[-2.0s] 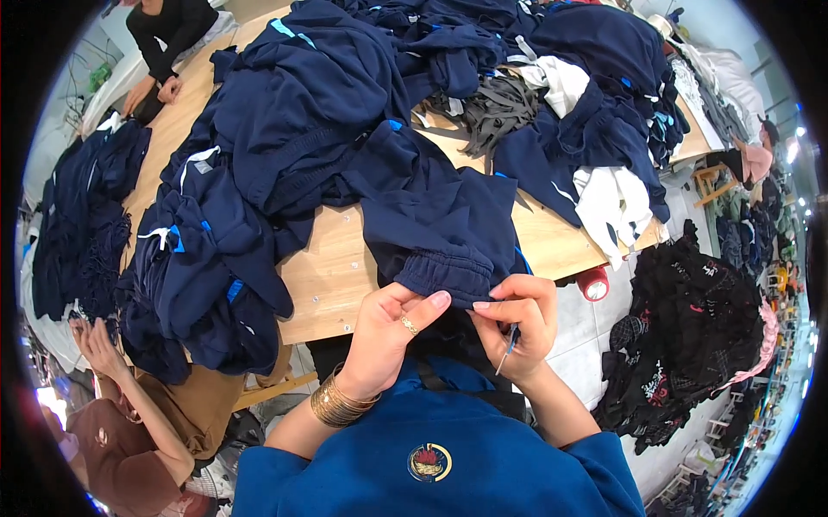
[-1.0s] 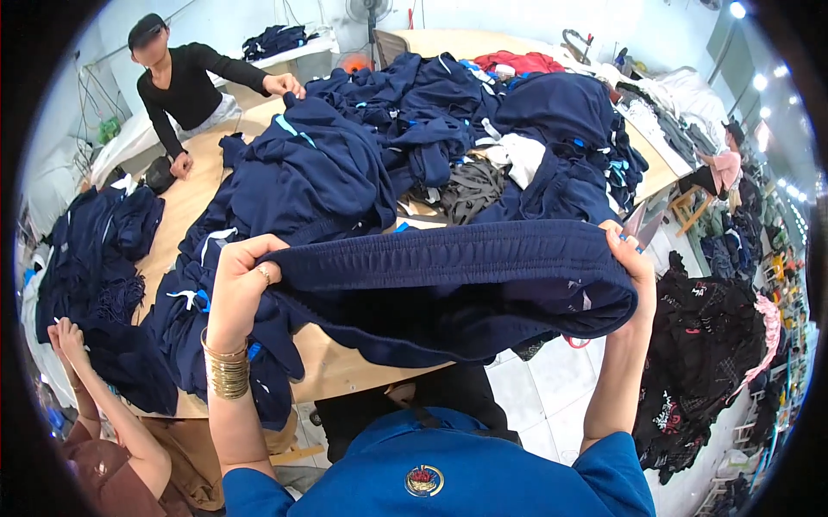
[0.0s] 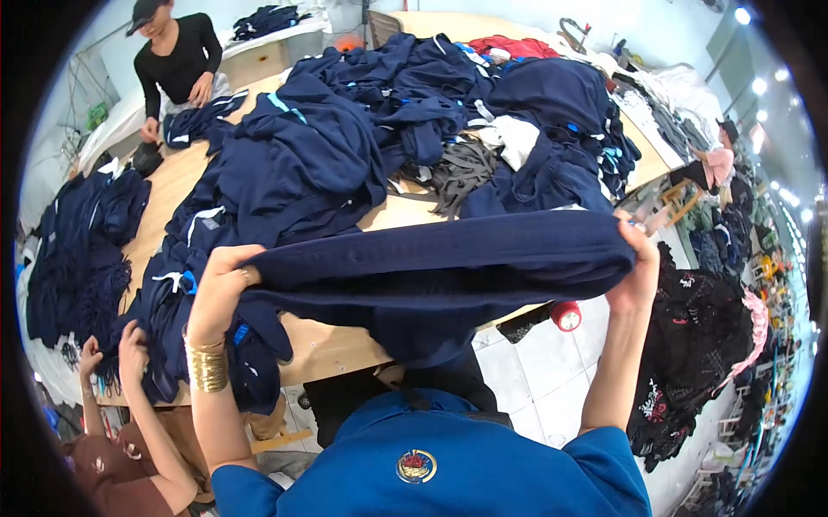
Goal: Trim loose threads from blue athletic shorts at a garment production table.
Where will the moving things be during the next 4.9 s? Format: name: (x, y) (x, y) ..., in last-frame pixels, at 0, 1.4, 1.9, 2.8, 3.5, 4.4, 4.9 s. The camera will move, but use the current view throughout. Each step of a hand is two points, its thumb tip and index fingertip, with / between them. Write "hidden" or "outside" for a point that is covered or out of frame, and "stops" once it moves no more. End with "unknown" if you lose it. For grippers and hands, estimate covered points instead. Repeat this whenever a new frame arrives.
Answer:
navy athletic shorts with blue stripes: (440, 278) (488, 306) (438, 312) (440, 309) stops
blue-handled thread snips: hidden hidden (499, 314) (461, 322) (448, 335) (465, 323) (462, 324)
left hand: (258, 276)/(275, 264) (362, 336)/(393, 315) (416, 320)/(422, 313) (400, 330)/(400, 321) (417, 326)/(417, 329) (409, 332)/(412, 327) (406, 343)/(407, 336)
right hand: (627, 221)/(617, 215) (619, 217)/(612, 214) (474, 303)/(473, 291) (450, 331)/(458, 316) (448, 344)/(457, 326) (457, 335)/(465, 321) (447, 332)/(456, 319)

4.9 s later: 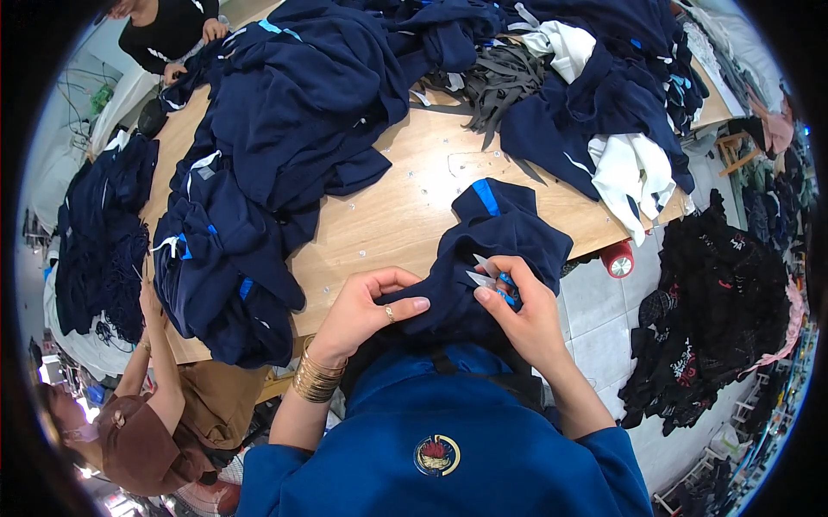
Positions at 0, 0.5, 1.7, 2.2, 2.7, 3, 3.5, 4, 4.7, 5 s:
navy athletic shorts with blue stripes: (476, 258) (479, 264) (486, 263) (471, 269) (471, 267) (471, 266) (490, 274) (451, 159) (431, 159) (420, 117)
blue-handled thread snips: (495, 280) (480, 302) (484, 294) (515, 319) (470, 306) (463, 302) (516, 278) hidden hidden hidden
left hand: (423, 303)/(427, 291) (424, 303)/(432, 288) (428, 311)/(436, 295) (418, 274)/(421, 268) (411, 264)/(416, 265) (412, 266)/(418, 267) (455, 286)/(462, 263) (211, 184)/(242, 142) (168, 117)/(187, 87) (141, 164)/(155, 106)
right hand: (475, 291)/(488, 271) (468, 314)/(485, 293) (470, 306)/(487, 288) (468, 315)/(476, 295) (458, 318)/(479, 299) (455, 313)/(475, 294) (485, 308)/(475, 245) (746, 84)/(758, 106) (721, 37)/(731, 46) (765, 174)/(769, 159)

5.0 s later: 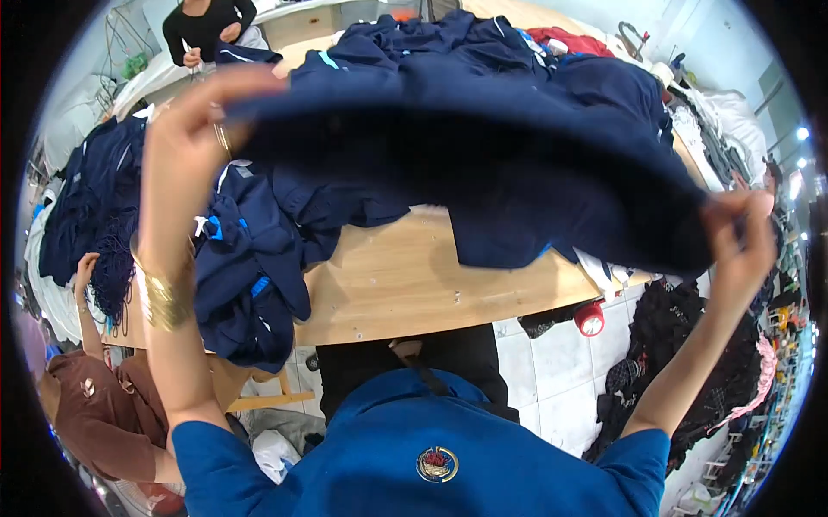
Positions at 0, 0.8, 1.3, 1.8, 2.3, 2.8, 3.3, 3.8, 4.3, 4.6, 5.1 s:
navy athletic shorts with blue stripes: (485, 168) (442, 249) (447, 248) (441, 258) (439, 267) (430, 265) (429, 270) (437, 263) (447, 263) stops
blue-handled thread snips: hidden (526, 331) (529, 321) (498, 184) (482, 325) (448, 328) (467, 337) (486, 319) stops
left hand: (245, 133)/(277, 93) (359, 325)/(360, 286) (354, 331)/(359, 329) (350, 326)/(363, 314) (340, 299)/(344, 284) (417, 325)/(411, 306) (392, 326)/(399, 325) (435, 301)/(446, 310) (447, 308)/(459, 313) stops
right hand: (698, 214)/(702, 204) (523, 337)/(522, 323) (522, 320)/(524, 312) (482, 182)/(496, 180) (489, 329)/(484, 321) (447, 330)/(455, 315) (462, 333)/(463, 322) (474, 325)/(487, 310) stops

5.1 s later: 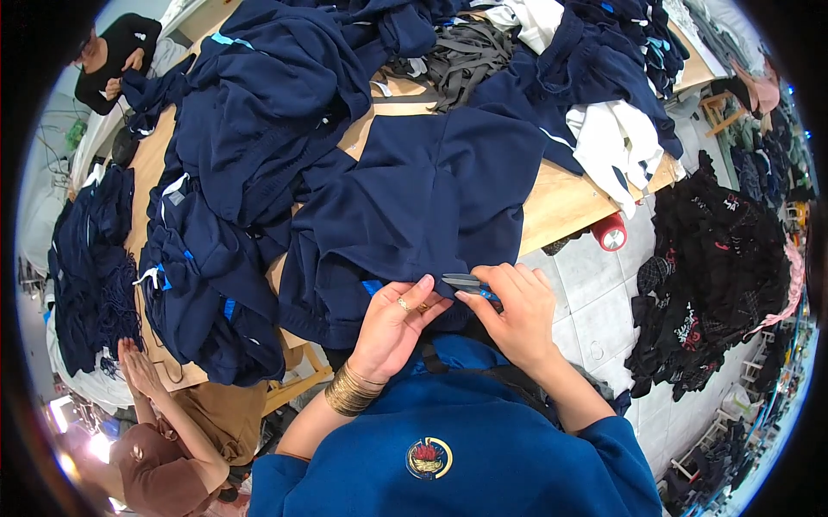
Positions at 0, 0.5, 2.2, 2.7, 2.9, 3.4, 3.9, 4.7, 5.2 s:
navy athletic shorts with blue stripes: (411, 220) (412, 220) (408, 222) (414, 224) (405, 233) (375, 247) (387, 248) (394, 245) (396, 245)
blue-handled thread snips: (470, 284) (468, 306) (517, 233) (503, 297) (546, 170) (516, 248) (520, 269) (520, 247) (528, 246)
left hand: (424, 277)/(442, 280) (421, 280)/(441, 283) (445, 282)/(452, 285) (383, 312)/(381, 301) (370, 326)/(369, 316) (246, 308)/(244, 298) (402, 262)/(399, 247) (414, 235)/(410, 226) (371, 241)/(384, 241)
right hand: (466, 292)/(478, 276) (462, 297)/(471, 266) (480, 248)/(489, 270) (497, 300)/(500, 290) (521, 177)/(524, 169) (489, 250)/(493, 232) (502, 278)/(508, 270) (500, 238)/(509, 240) (513, 245)/(523, 235)

